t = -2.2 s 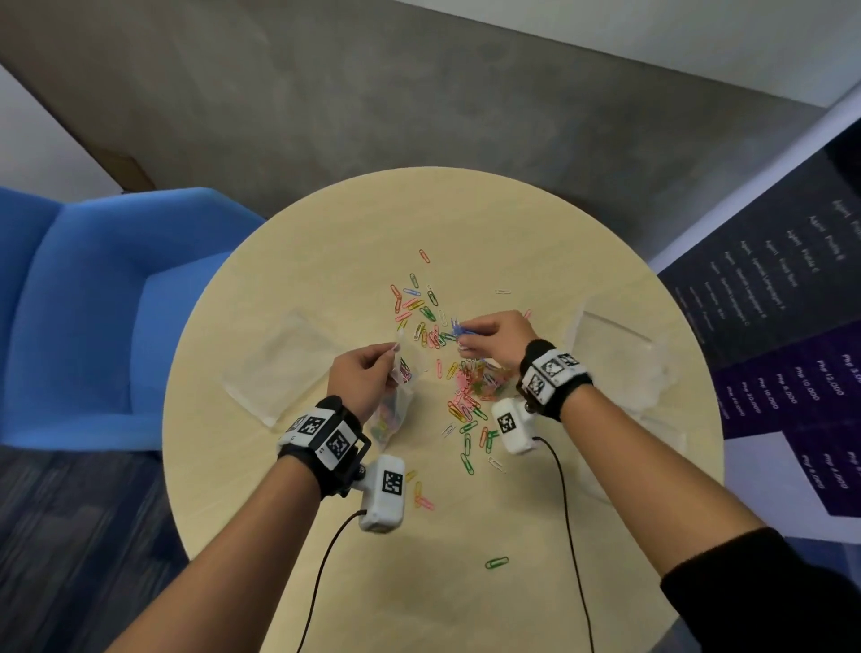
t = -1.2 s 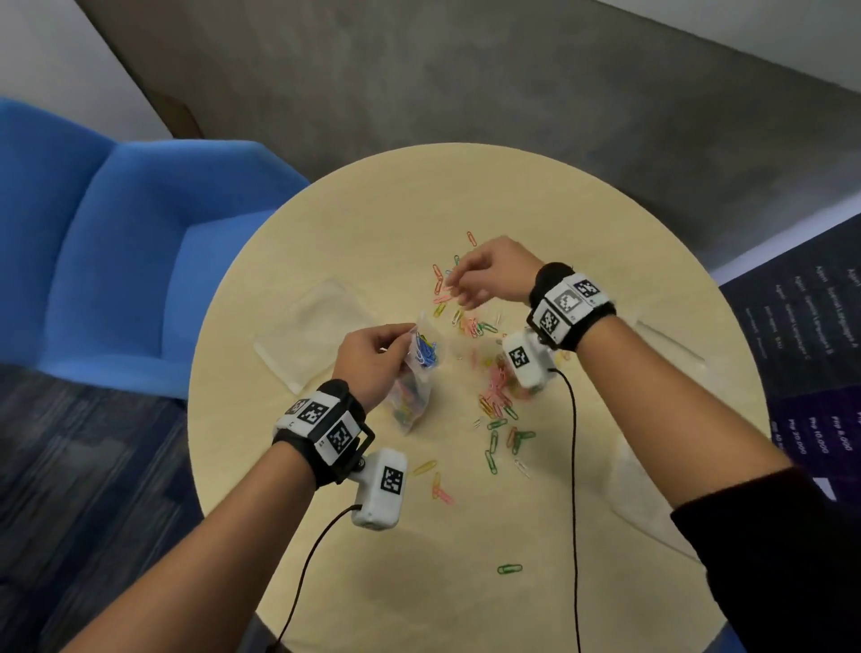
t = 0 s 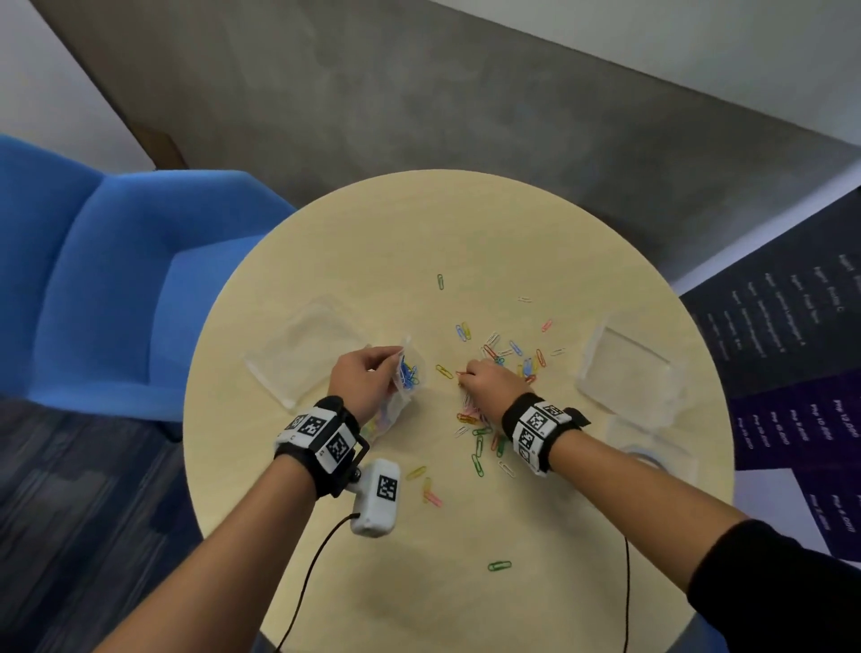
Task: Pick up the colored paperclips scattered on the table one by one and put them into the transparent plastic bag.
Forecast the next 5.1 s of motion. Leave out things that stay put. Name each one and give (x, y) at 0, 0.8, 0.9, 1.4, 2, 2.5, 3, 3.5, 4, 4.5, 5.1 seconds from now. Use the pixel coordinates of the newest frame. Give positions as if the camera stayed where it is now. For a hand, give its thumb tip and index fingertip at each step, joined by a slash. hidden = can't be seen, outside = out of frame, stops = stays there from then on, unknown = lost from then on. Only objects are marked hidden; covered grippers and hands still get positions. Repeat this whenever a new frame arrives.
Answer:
clear plastic bag with paperclips: (398, 389) (420, 397) (417, 398) (408, 388) (429, 387) (427, 398) (427, 400) (432, 403) (419, 415) (393, 407) (387, 402)
pile of colored paperclips: (482, 408) (483, 408) (483, 408) (483, 408) (483, 408) (483, 408) (477, 429) (501, 450) (501, 450) (501, 450) (491, 446)
left hand: (394, 355)/(403, 351) (422, 363)/(431, 358) (418, 358)/(427, 353) (404, 352)/(413, 346) (434, 356)/(439, 355) (422, 369)/(432, 364) (423, 371)/(430, 366) (429, 373)/(438, 369) (415, 379)/(427, 371) (380, 377)/(393, 369) (378, 371)/(387, 362)
right hand: (479, 389)/(467, 382) (433, 368)/(421, 367) (431, 372)/(419, 363) (434, 298)/(435, 272) (494, 349)/(480, 341) (502, 332)/(514, 318) (483, 417)/(478, 409) (463, 382)/(464, 371) (437, 393)/(428, 382) (425, 388)/(438, 356) (462, 488)/(459, 474)

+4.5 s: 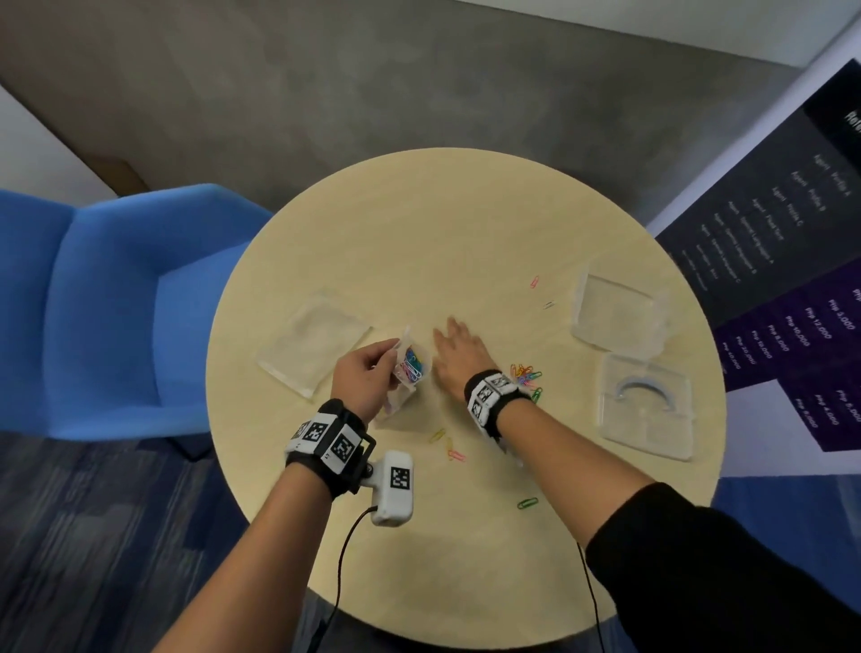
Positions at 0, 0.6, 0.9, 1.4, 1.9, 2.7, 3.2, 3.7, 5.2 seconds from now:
clear plastic bag with paperclips: (406, 376) (400, 373) (406, 381) (443, 392) (452, 399) (442, 383) (426, 386) (425, 390) (435, 418)
pile of colored paperclips: (519, 380) (503, 389) (492, 403) (505, 421) (505, 421) (505, 421) (505, 421) (519, 419) hidden
left hand: (390, 351)/(400, 342) (387, 345)/(393, 337) (399, 354)/(404, 349) (438, 365)/(441, 361) (448, 363)/(456, 357) (437, 349)/(443, 345) (417, 353)/(425, 348) (420, 356)/(425, 351) (433, 387)/(432, 376)
right hand: (431, 358)/(438, 327) (482, 439)/(477, 428) (496, 414)/(487, 379) (512, 389)/(513, 388) (458, 374)/(453, 378) (505, 304)/(494, 297) (523, 316)/(529, 292) (457, 422)/(459, 383) (450, 393)/(435, 389)

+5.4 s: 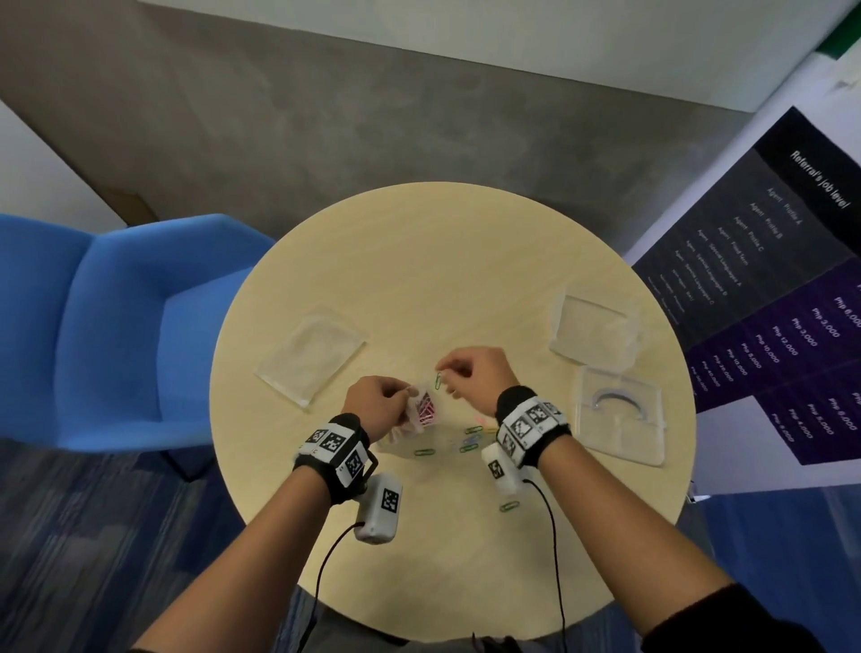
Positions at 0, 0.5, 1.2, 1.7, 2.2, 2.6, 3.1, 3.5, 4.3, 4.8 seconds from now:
clear plastic bag with paperclips: (416, 415) (395, 410) (405, 408) (451, 411) (453, 411) (451, 412) (445, 409) (447, 405) (437, 406) (439, 407)
pile of colored paperclips: (476, 436) (476, 436) (496, 441) (502, 463) (518, 461) (500, 471) stops
left hand: (405, 389)/(417, 394) (385, 380)/(396, 383) (405, 378)/(411, 382) (455, 380)/(458, 392) (457, 380)/(462, 388) (454, 376)/(463, 379) (447, 372)/(455, 371) (442, 383)/(457, 377) (429, 380)/(440, 371) (430, 380)/(443, 372)
right hand: (447, 374)/(437, 372) (415, 458)/(412, 415) (487, 434)/(496, 398) (503, 471)/(494, 458) (509, 426)/(511, 421) (460, 388)/(462, 383) (459, 378)/(448, 374) (490, 402)/(469, 387) (510, 511)/(546, 452) (489, 472)/(525, 414)

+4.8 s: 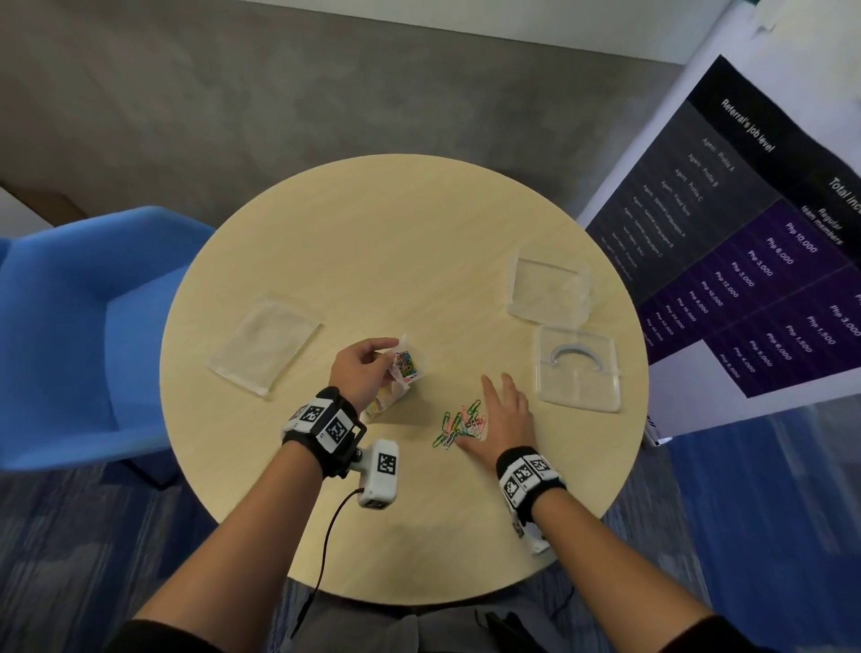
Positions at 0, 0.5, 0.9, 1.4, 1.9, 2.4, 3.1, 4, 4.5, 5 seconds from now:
clear plastic bag with paperclips: (398, 378) (397, 377) (402, 376) (402, 382) (373, 375) (369, 377) (353, 373) (369, 378) stops
pile of colored paperclips: (461, 425) (451, 427) (454, 409) (448, 404) hidden hidden (446, 429) (469, 419) (454, 427) (461, 467)
left hand: (387, 352)/(399, 343) (389, 352)/(400, 344) (390, 357)/(400, 348) (397, 358)/(406, 350) (354, 355)/(366, 344) (352, 355)/(363, 343) (336, 351)/(344, 338) (357, 359)/(365, 345) stops
right hand: (456, 436)/(486, 377) (461, 473)/(440, 436) (459, 407)/(453, 407) (413, 372)/(410, 367) (398, 414)/(406, 371) (435, 414)/(433, 416) (445, 434)/(450, 406) (431, 458)/(429, 415) (441, 460)/(437, 414) (485, 476)/(469, 460)

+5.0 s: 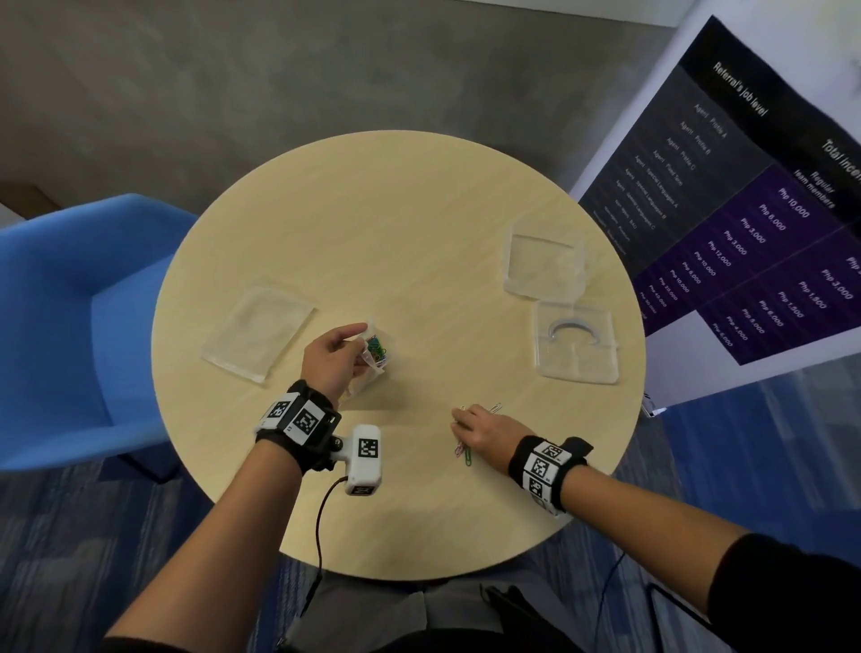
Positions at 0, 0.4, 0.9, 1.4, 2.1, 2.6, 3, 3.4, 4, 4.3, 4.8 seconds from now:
clear plastic bag with paperclips: (371, 361) (376, 363) (387, 380) (392, 370) (390, 368) (390, 371) (388, 375) (387, 377) (385, 375) (385, 370) (405, 376)
left hand: (358, 342)/(365, 328) (360, 350)/(369, 336) (383, 349)/(395, 337) (377, 346)/(386, 332) (375, 349)/(386, 334) (375, 351)/(386, 337) (373, 353)/(383, 340) (370, 354)/(382, 340) (370, 351)/(382, 338) (366, 344)/(387, 327) (390, 350)/(413, 335)
right hand: (488, 452)/(471, 438) (454, 397)/(451, 399) (395, 356)/(395, 353) (486, 416)/(507, 391) (442, 468)/(434, 426) (460, 465)/(467, 466) (465, 413)/(458, 411) (485, 387)/(479, 382) (431, 438)/(433, 437) (449, 420)/(446, 423) (472, 459)/(483, 449)

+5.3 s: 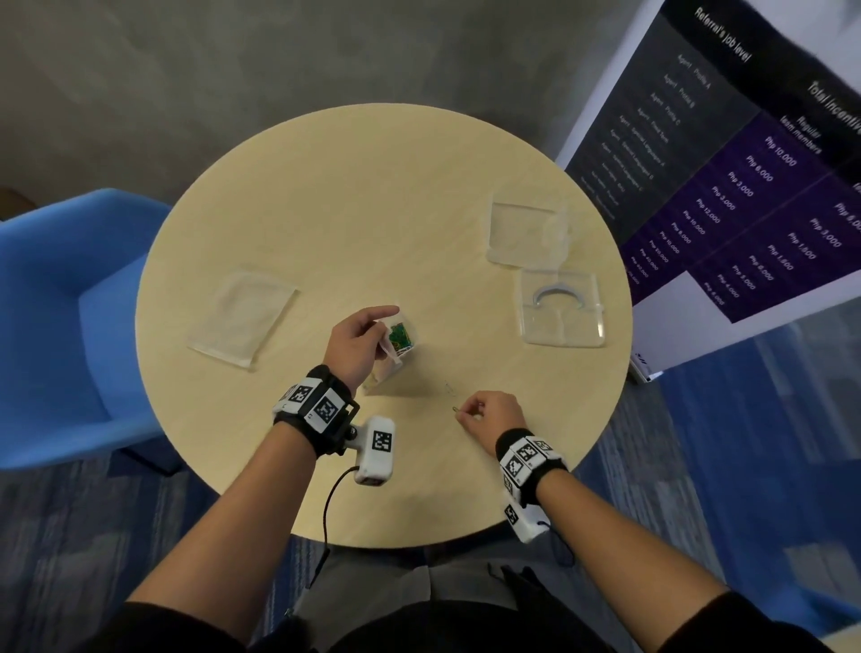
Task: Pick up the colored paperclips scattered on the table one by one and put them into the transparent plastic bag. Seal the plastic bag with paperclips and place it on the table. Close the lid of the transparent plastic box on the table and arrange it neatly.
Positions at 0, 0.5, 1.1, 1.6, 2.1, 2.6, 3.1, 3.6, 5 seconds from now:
clear plastic bag with paperclips: (394, 350) (385, 347) (388, 358) (371, 346) (362, 328) (363, 329) (376, 324) (346, 337) (331, 372)
empty clear plastic bag: (242, 316) (242, 316) (242, 316) (242, 316) (242, 316) (242, 316) (242, 316) (242, 316) (319, 257)
transparent plastic box: (529, 234) (529, 234) (529, 234) (529, 234) (529, 234) (529, 234) (529, 234) (529, 234) (435, 284)
pile of colored paperclips: (459, 409) (449, 381) (398, 338) (374, 328) (361, 323) (360, 329) (374, 324) (344, 343) (330, 373)
left hand: (377, 327)/(397, 312) (367, 326)/(387, 312) (380, 331)/(386, 329) (366, 314)/(381, 312) (355, 300)/(370, 304) (380, 295)/(378, 294) (354, 306)/(352, 308) (319, 293)/(317, 301) (293, 269)/(298, 258)
right hand: (456, 414)/(462, 416) (442, 386)/(452, 387) (387, 338)/(397, 345) (389, 334)/(384, 322) (387, 310)/(391, 310) (387, 306)/(382, 320) (413, 306)/(409, 319) (394, 302)/(390, 316) (440, 329)/(440, 332)

